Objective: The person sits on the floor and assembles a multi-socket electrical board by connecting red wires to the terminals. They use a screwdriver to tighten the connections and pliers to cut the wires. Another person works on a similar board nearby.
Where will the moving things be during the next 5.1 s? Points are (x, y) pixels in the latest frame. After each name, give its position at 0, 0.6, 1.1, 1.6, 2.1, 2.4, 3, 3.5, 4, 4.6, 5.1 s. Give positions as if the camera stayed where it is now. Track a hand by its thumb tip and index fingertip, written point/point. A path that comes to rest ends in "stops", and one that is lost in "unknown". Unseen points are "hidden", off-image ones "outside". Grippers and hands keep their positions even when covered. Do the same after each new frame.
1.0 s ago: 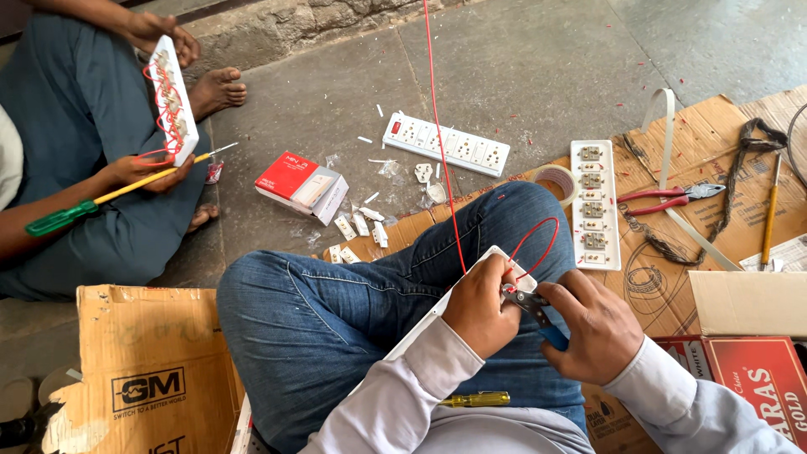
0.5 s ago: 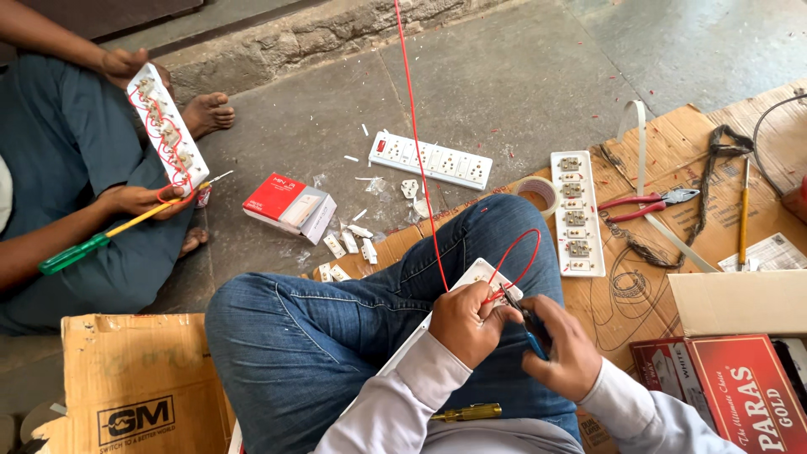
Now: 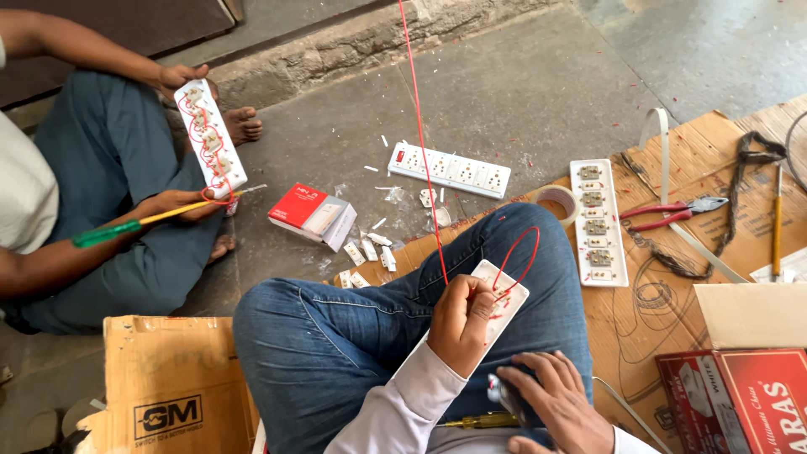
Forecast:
blue-handled wire stripper: (509, 401) (584, 403) stops
white socket board with red wiring: (477, 322) (456, 353) (468, 334) (467, 340) (469, 331) (475, 327) (467, 325) (480, 310) (483, 295) (458, 331) (462, 344)
long red wire: (422, 149) (463, 122) (608, 169) (540, 190) (496, 200) (503, 167) (464, 167) (466, 123) (435, 116) (465, 156) (495, 196)
left hand: (490, 291)/(487, 294) (509, 341)/(513, 342) (456, 313)/(449, 289) (459, 316)/(467, 310) (454, 340)/(460, 329) (461, 337)/(463, 328) (461, 337)/(467, 327) (471, 336)/(467, 310) (461, 319)/(460, 309) (478, 338)/(480, 339) (467, 340)/(468, 324)
right hand: (511, 438)/(505, 367) (497, 299)/(468, 292) (587, 281)/(571, 274) (551, 333)/(543, 312) (495, 329)/(475, 303) (487, 342)/(471, 323) (477, 339)/(474, 326) (487, 338)/(476, 327) (479, 315)/(471, 307) (486, 342)/(481, 332) (486, 336)/(485, 327)

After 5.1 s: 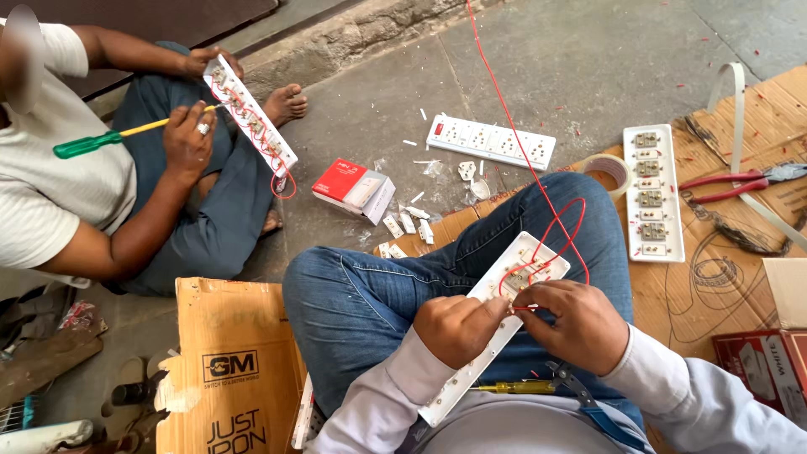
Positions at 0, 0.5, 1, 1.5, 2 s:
white socket board with red wiring: (494, 322) (501, 317) (507, 319) (505, 309) (494, 318)
left hand: (501, 317)/(501, 302) (487, 314)/(502, 319) (517, 321)/(515, 313) (505, 320)/(511, 308) (493, 310)/(487, 310)

